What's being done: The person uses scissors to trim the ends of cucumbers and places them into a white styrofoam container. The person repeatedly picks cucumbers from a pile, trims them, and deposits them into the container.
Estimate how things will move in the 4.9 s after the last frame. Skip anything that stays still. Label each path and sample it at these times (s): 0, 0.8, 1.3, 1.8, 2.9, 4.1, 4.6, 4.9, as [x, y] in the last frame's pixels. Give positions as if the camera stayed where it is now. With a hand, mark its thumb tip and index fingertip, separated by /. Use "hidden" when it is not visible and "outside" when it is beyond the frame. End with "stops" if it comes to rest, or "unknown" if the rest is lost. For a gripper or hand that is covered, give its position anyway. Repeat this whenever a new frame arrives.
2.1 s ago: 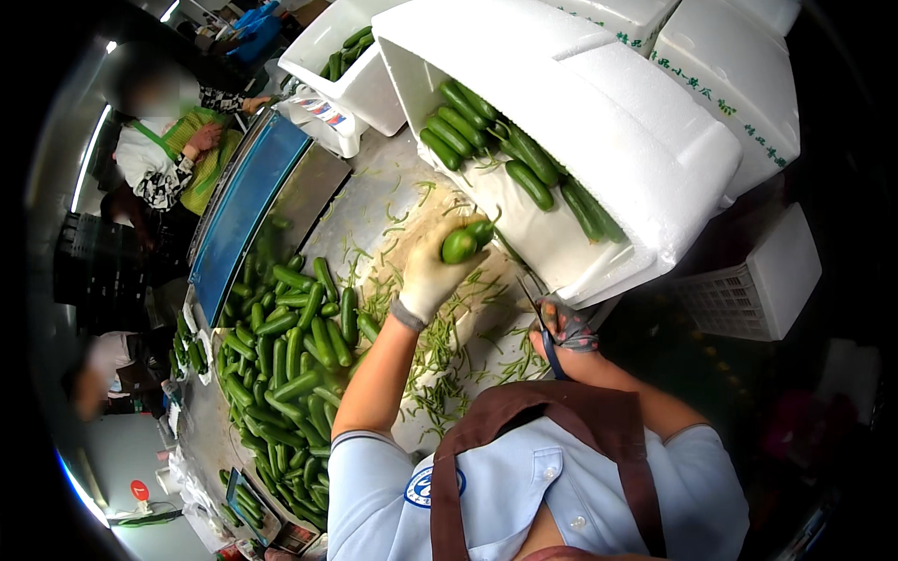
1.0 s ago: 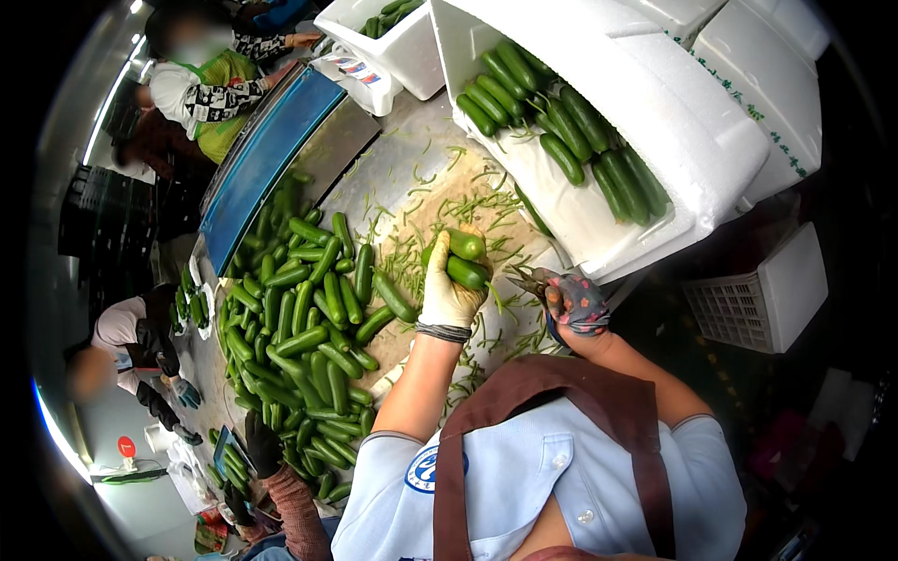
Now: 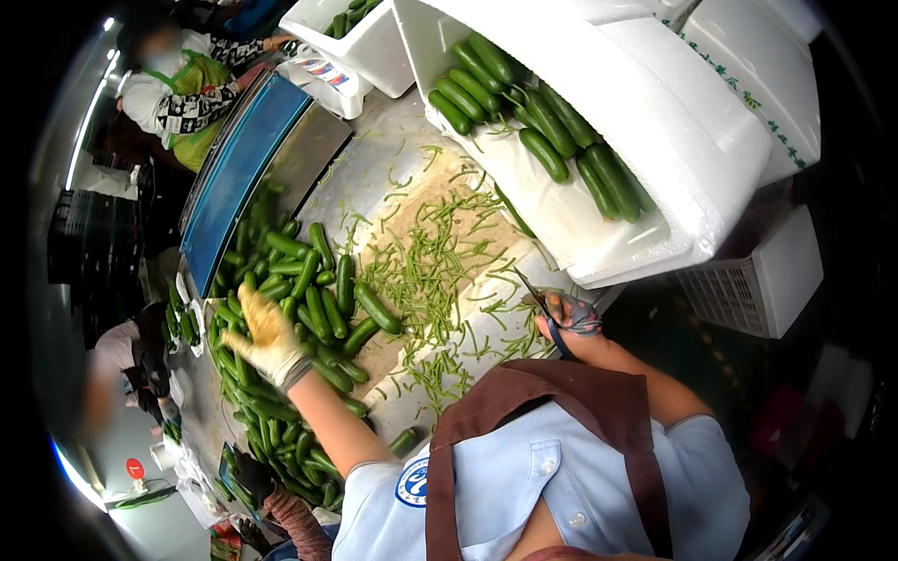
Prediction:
blue-handled scissors: [544, 311] [547, 325] [544, 321] [541, 321] [512, 281] [514, 277] [508, 286] [509, 284]
bunch of green cucumbers: [455, 108] [450, 97] [447, 101] [416, 156] [494, 351] [441, 265] [461, 284] [465, 284]
left hand: [222, 333]/[238, 290] [489, 125]/[470, 78] [479, 111]/[418, 97] [429, 153]/[423, 139] [481, 402]/[513, 333] [398, 257]/[438, 242] [424, 257]/[463, 257] [430, 258]/[469, 257]
right hand: [536, 324]/[547, 317] [544, 332]/[544, 314] [542, 334]/[541, 315] [537, 331]/[538, 311] [512, 325]/[485, 279] [532, 290]/[519, 268] [529, 294]/[513, 274] [530, 298]/[517, 272]

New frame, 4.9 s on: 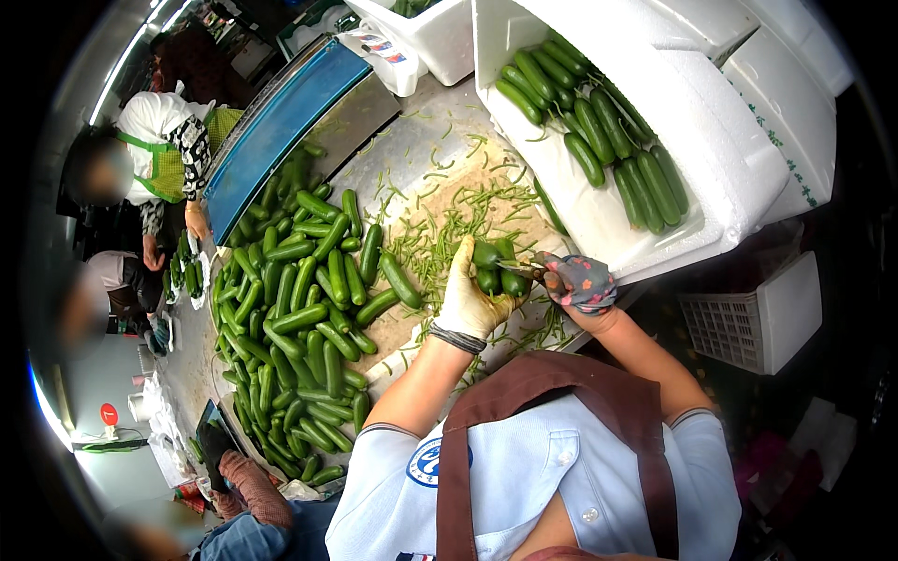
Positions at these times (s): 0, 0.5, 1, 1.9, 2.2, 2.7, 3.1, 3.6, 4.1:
blue-handled scissors: [536, 273] [533, 285] [543, 305] [559, 326] [558, 325] [559, 322] [557, 323] [548, 276] [543, 274]
bunch of green cucumbers: [497, 266] [484, 245] [320, 266] hidden hidden hidden hidden hidden hidden
bunch of green cucumbers: [651, 188] [651, 188] [651, 188] [658, 201] [657, 203] [647, 211] [548, 206] [463, 229] [486, 254]
left hand: [466, 236]/[503, 242] [451, 225]/[492, 225] [280, 258]/[303, 251] [681, 171]/[707, 156] [684, 177]/[709, 164] [641, 204]/[655, 188] [556, 224]/[544, 173] [437, 208]/[472, 209] [462, 230]/[493, 237]
right hand: [554, 291]/[547, 263] [542, 297]/[537, 279] [546, 313]/[550, 300] [557, 339]/[560, 320] [558, 339]/[557, 318] [559, 322]/[557, 315] [556, 327]/[554, 312] [551, 294]/[555, 269] [552, 281]/[550, 264]

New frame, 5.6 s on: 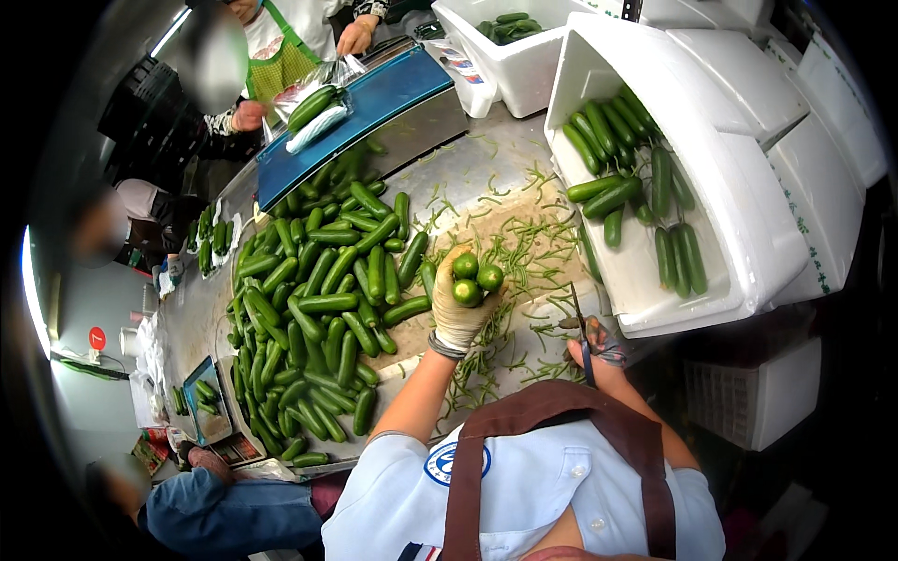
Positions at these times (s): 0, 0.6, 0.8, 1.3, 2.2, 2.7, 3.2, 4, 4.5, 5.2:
blue-handled scissors: [582, 334] [562, 303] [564, 312] [585, 350] [640, 387] [648, 375] [648, 371] [610, 337] [568, 322] [580, 313]
bunch of green cucumbers: [474, 278] [512, 315] [494, 316] [271, 324] hidden hidden hidden hidden hidden hidden
bunch of green cucumbers: [679, 259] [679, 259] [679, 259] [679, 259] hidden hidden hidden [549, 296] hidden hidden
left hand: [501, 287]/[464, 252] [520, 323]/[504, 282] [516, 326]/[489, 285] [257, 319]/[266, 313] [666, 266]/[688, 250] [640, 249]/[658, 239] [651, 250]/[666, 242] [556, 327]/[563, 267] [589, 306]/[591, 268] [583, 281]/[579, 234]
right hand: [568, 344]/[580, 335] [547, 326]/[548, 307] [551, 329]/[551, 314] [566, 363]/[582, 328] [632, 388]/[627, 374] [653, 389]/[653, 374] [643, 383]/[640, 380] [591, 332]/[591, 346] [557, 316]/[547, 309] [564, 294]/[562, 294]

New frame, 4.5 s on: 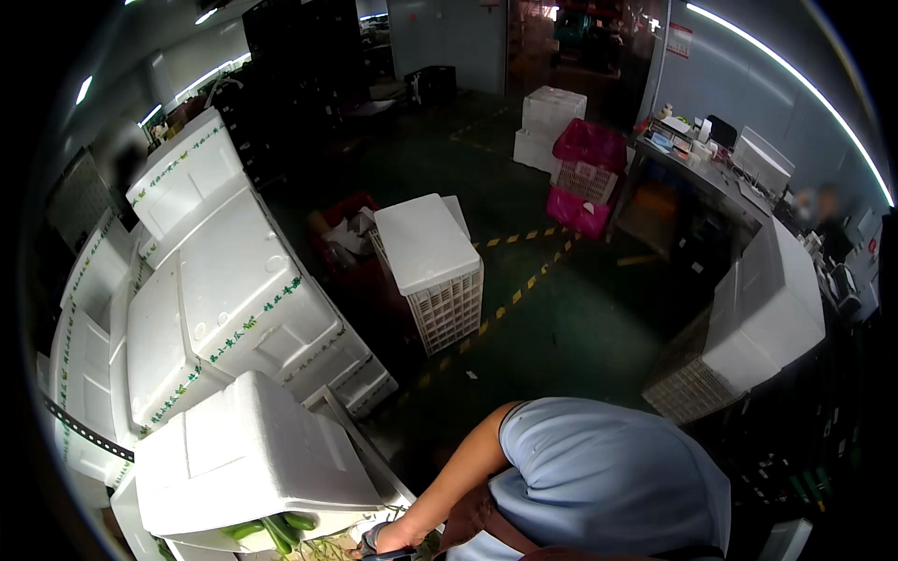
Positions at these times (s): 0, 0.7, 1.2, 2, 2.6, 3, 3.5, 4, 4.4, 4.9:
blue-handled scissors: [382, 554] [369, 552] [358, 550] [379, 554] outside outside [394, 560] outside outside [402, 542]
left hand: [361, 546]/[333, 540] [348, 541]/[312, 543] outside outside outside outside outside outside outside outside
right hand: outside [364, 553]/[368, 548] outside [385, 554]/[361, 556] outside outside [397, 557]/[383, 560] outside outside [417, 548]/[411, 540]

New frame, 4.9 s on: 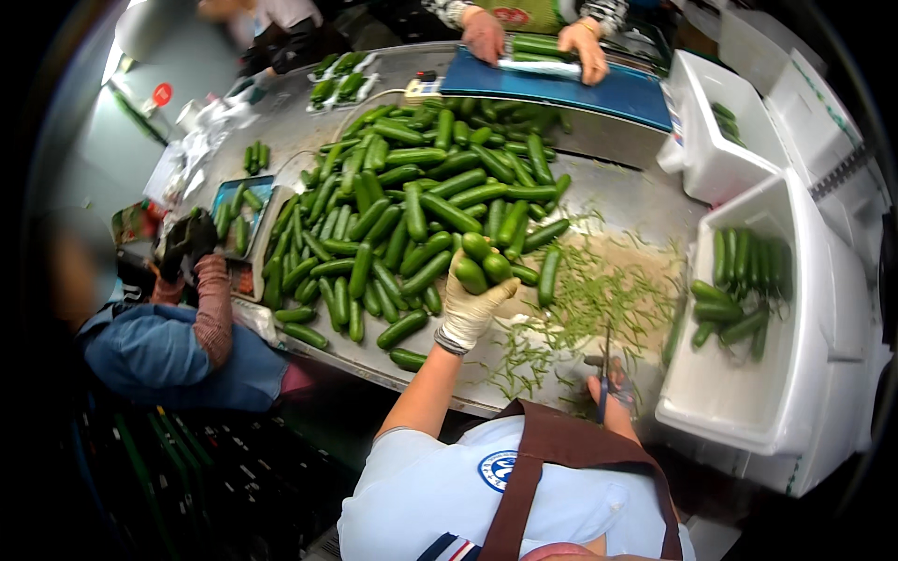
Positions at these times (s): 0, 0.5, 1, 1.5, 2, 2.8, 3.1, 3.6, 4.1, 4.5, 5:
blue-handled scissors: [605, 376] [611, 378] [602, 402] [612, 409] [612, 414] [623, 375] [626, 385] [622, 390] [628, 388] [615, 383] [610, 382]
bunch of green cucumbers: [714, 307] [714, 307] [714, 307] [726, 313] [722, 312] [619, 312] [611, 323] [605, 334] [595, 305] [398, 202] [368, 191]
left hand: [517, 282]/[489, 243] [350, 196]/[363, 197] [701, 327]/[714, 275] [697, 345]/[730, 291] [689, 338]/[728, 316] [593, 300]/[611, 288] [585, 311]/[608, 301] [588, 329]/[602, 310] [584, 335]/[588, 288] [416, 223]/[385, 193] [375, 226]/[355, 178]
right hand: [590, 382]/[597, 382] [594, 384]/[606, 369] [591, 399]/[594, 406] [602, 401]/[607, 410] [603, 405]/[606, 409] [609, 379]/[622, 369] [612, 387]/[620, 390] [603, 396]/[621, 396] [608, 391]/[618, 394] [597, 389]/[609, 386] [594, 388]/[604, 381]

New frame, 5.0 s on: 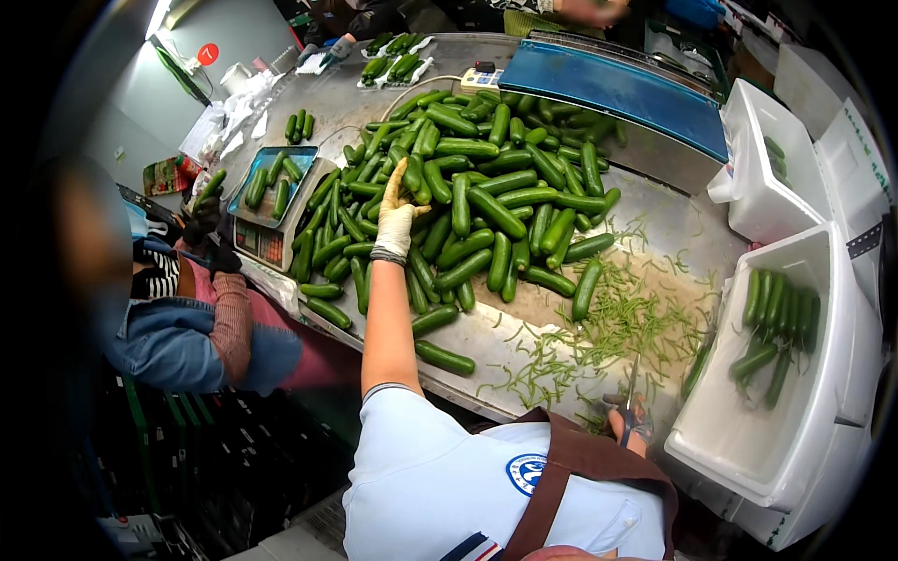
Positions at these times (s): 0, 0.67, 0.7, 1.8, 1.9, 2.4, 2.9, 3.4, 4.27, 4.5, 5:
blue-handled scissors: [629, 407] [603, 414] [601, 417] [633, 423] [627, 420] [626, 420] [632, 421] [636, 419] [648, 408] [640, 416] [637, 424]
bunch of green cucumbers: [759, 299] [759, 299] [759, 299] [757, 310] [751, 304] [751, 308] [736, 310] [734, 305] [640, 322] [623, 357] [612, 365]
left hand: [419, 212]/[405, 160] [455, 200]/[464, 170] [489, 206]/[500, 178] [752, 308]/[782, 306] [749, 295]/[771, 294] [743, 297]/[749, 294] [722, 308]/[735, 304] [720, 321]/[731, 306] [652, 331]/[662, 327] [621, 393]/[633, 375] [601, 397]/[616, 380]
right hand: [612, 410]/[623, 405] [594, 420]/[605, 417] [593, 420]/[603, 417] [756, 429]/[768, 431] [765, 420]/[777, 421] [766, 422]/[776, 425] [708, 432]/[720, 432] [631, 425]/[643, 420] [634, 407]/[640, 406] [626, 416]/[635, 421] [626, 421]/[630, 420]

